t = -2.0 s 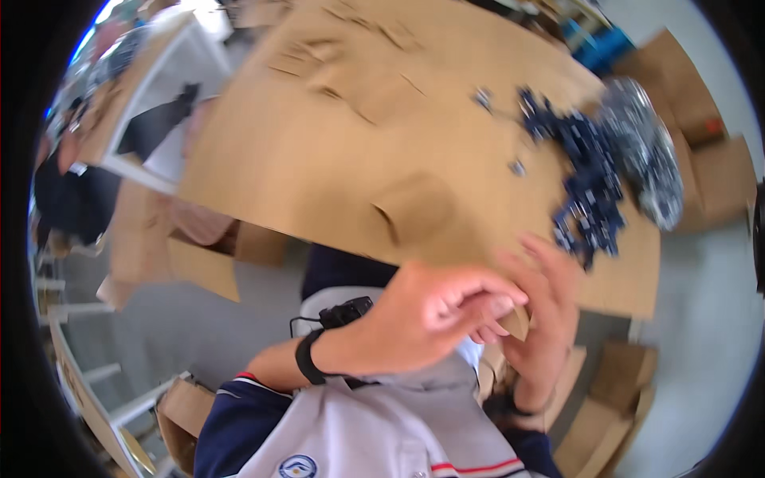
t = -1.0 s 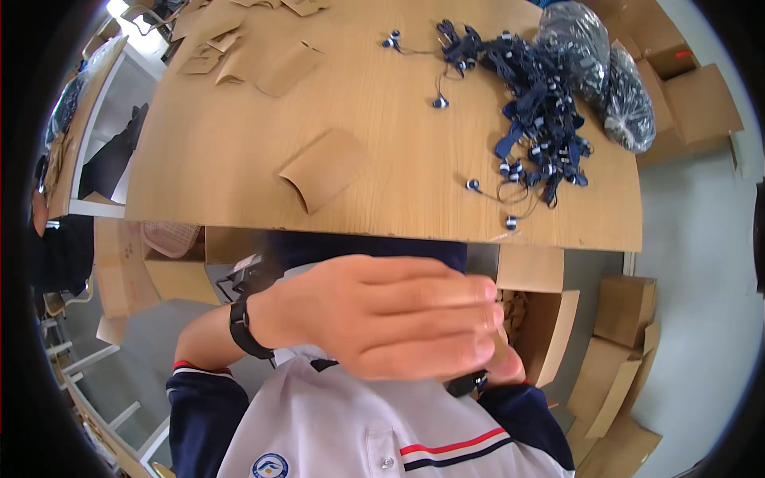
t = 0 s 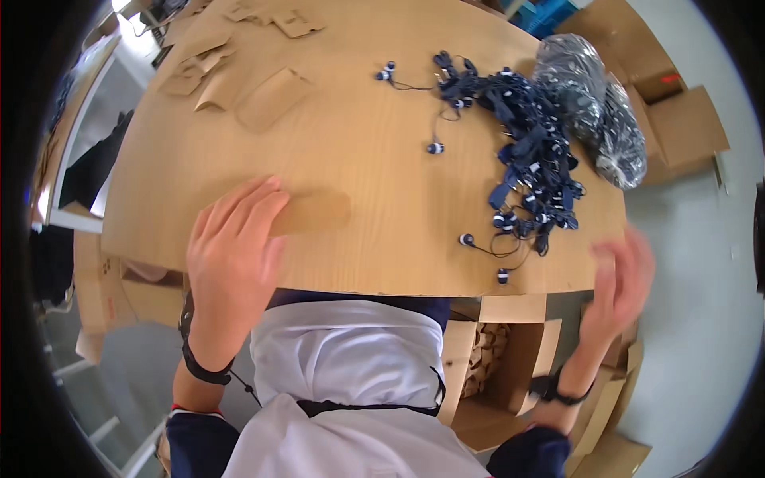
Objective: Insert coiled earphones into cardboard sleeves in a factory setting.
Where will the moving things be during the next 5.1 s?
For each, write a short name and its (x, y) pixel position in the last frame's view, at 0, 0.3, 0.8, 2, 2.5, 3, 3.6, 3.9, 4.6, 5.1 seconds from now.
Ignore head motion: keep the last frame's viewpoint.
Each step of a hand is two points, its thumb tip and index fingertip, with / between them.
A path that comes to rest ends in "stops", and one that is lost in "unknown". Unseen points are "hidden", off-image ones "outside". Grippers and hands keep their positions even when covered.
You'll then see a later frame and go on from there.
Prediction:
brown cardboard sleeve: (306, 213) (307, 206) hidden hidden (316, 197) (410, 249) (374, 249) (365, 250) (367, 192) (480, 189)
coiled dark blue earphones: (454, 81) (455, 80) outside (436, 81) hidden hidden (368, 235) (367, 242) hidden hidden
left hand: (269, 237)/(280, 196) (260, 225)/(284, 182) (298, 243)/(290, 157) (286, 162)/(275, 84) (310, 225)/(321, 184) (448, 317)/(440, 291) (399, 314)/(415, 262) (385, 298)/(397, 268) (300, 143)/(409, 143) (440, 305)/(484, 266)
right hand: (599, 257)/(611, 238) (468, 56)/(466, 41) outside (425, 77)/(423, 41) unknown

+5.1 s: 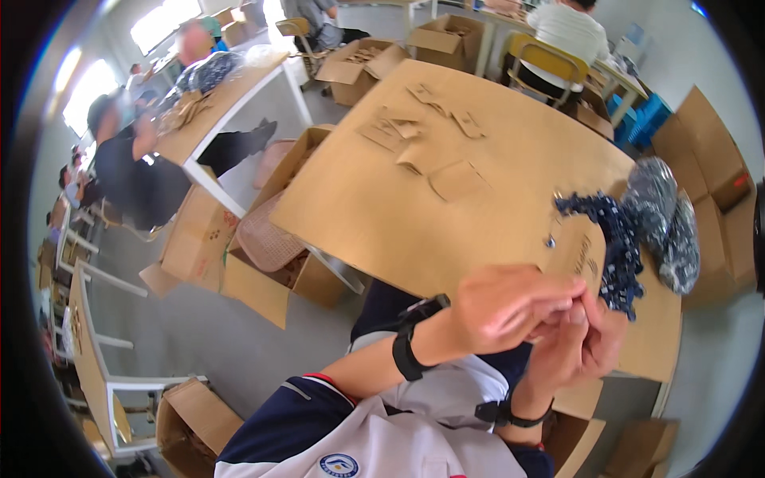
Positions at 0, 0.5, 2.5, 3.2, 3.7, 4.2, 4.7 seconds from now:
brown cardboard sleeve: (576, 257) (553, 276) (559, 327) (559, 282) (548, 326) (538, 366) (523, 371)
left hand: (557, 291)/(577, 271) (514, 340)/(528, 330) (544, 333)/(591, 296) (550, 264)/(563, 261) (540, 317)/(548, 317) (529, 342)/(540, 349) (532, 357)/(540, 351)
right hand: (568, 306)/(582, 294) (537, 319)/(517, 253) (590, 315)/(585, 296) (557, 285)/(575, 265) (552, 342)/(542, 291) (507, 362)/(517, 341) (542, 392)/(506, 377)

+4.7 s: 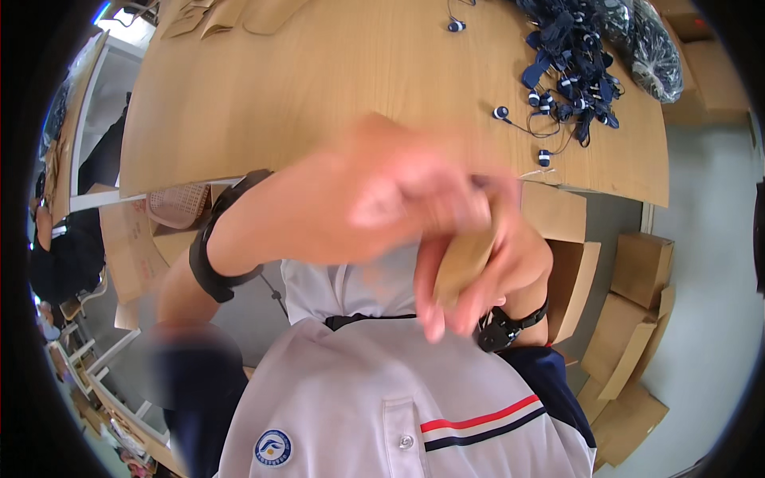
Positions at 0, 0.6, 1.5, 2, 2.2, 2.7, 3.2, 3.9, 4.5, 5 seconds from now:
brown cardboard sleeve: (466, 257) (487, 138) (625, 274) hidden hidden hidden hidden hidden hidden hidden
brown cardboard sleeve: (273, 13) (273, 13) (273, 13) (273, 13) (273, 13) (273, 13) (273, 13) (273, 13) (273, 13) (319, 37)
left hand: (475, 231)/(489, 209) (484, 148)/(486, 112) (618, 295)/(624, 283) (533, 361)/(550, 344) (496, 428)/(518, 412) (301, 238)/(267, 241) (335, 70)/(358, 10) outside/(432, 13) outside/(335, 5) (293, 43)/(325, 15)
right hand: (513, 289)/(441, 273) (542, 150)/(517, 106) (615, 296)/(643, 270) (590, 272)/(611, 261) (647, 160)/(654, 142) outside unknown

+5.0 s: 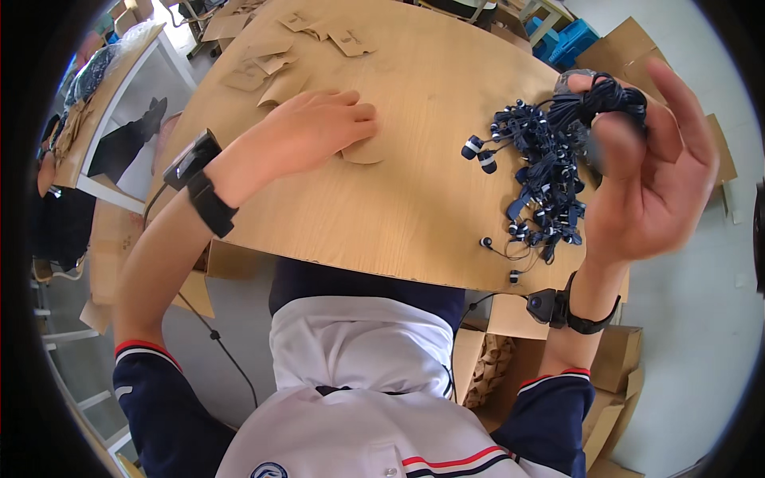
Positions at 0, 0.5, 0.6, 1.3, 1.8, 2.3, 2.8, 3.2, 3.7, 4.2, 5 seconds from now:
brown cardboard sleeve: (359, 143) (444, 231) (450, 240) (423, 245) (453, 269) (461, 215) (514, 226) (459, 198) (497, 274) (474, 311) (525, 269)
coiled dark blue earphones: (600, 105) (687, 129) (680, 154) (432, 234) hidden hidden hidden hidden hidden hidden hidden
left hand: (337, 141)/(367, 124) (470, 257)/(476, 233) (487, 268)/(486, 245) (470, 274)/(478, 250) (459, 288)/(467, 272) (451, 205)/(489, 206) (486, 273)/(509, 250) (447, 267)/(477, 252) (462, 285)/(451, 272) (476, 318)/(481, 240) (462, 272)/(481, 273)

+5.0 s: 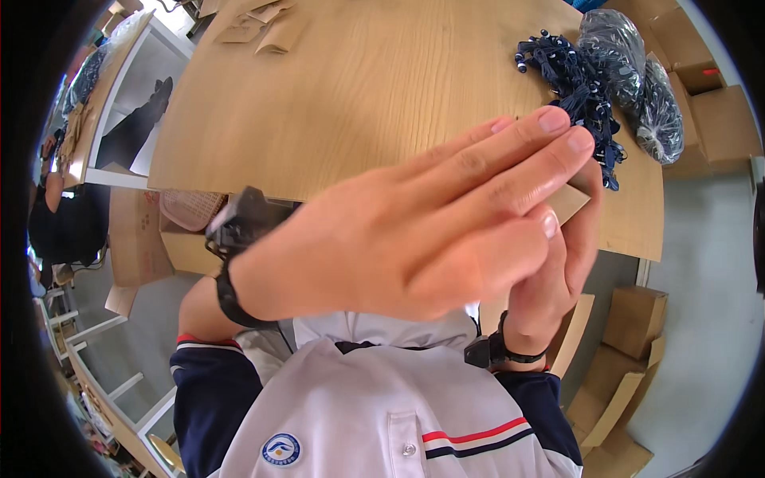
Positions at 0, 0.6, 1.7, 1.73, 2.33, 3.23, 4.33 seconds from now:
brown cardboard sleeve: (564, 203) (476, 171) (468, 328) (467, 330) (510, 297) hidden hidden
left hand: (486, 205)/(509, 204) (487, 167)/(485, 161) (493, 295)/(504, 292) (491, 299)/(499, 298) (497, 306)/(552, 276) (478, 380)/(479, 363) (624, 58)/(596, 5)
right hand: (546, 210)/(557, 142) (495, 203)/(509, 198) (465, 355)/(459, 311) (466, 360)/(460, 316) (529, 308)/(458, 246) (581, 179)/(581, 152) unknown

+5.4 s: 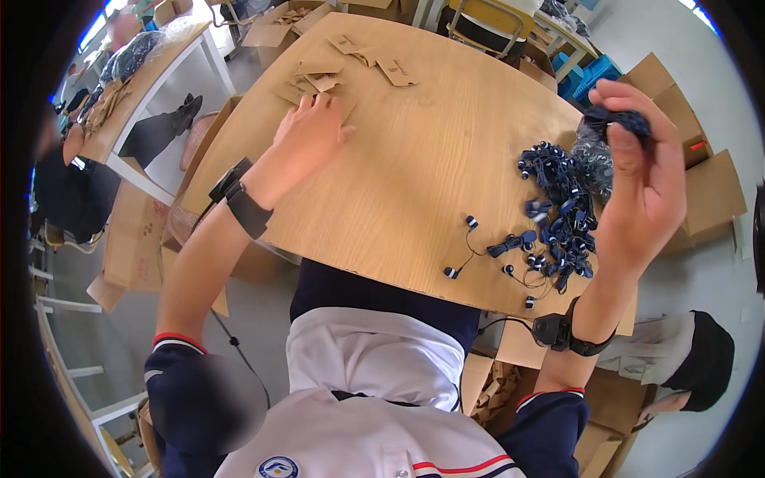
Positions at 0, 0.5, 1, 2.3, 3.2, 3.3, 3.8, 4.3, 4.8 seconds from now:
brown cardboard sleeve: (338, 111) (415, 200) (493, 285) (450, 236) (575, 239) (557, 241) (543, 282) (532, 274) (540, 257)
coiled dark blue earphones: (618, 123) (672, 101) (639, 206) hidden hidden hidden hidden hidden hidden
left hand: (343, 121)/(337, 104) (429, 219)/(447, 187) (497, 305)/(508, 280) (462, 273)/(477, 261) (509, 268)/(531, 264) (512, 272)/(532, 269) (529, 285)/(522, 260) (518, 282)/(516, 258) (510, 289)/(526, 274)
right hand: (620, 118)/(620, 102) (688, 103)/(698, 63) (679, 225)/(664, 102) (485, 275)/(505, 245) (566, 281)/(572, 245) (561, 282)/(569, 235) (511, 301)/(490, 273) (489, 276)/(511, 248) (515, 278)/(516, 241)

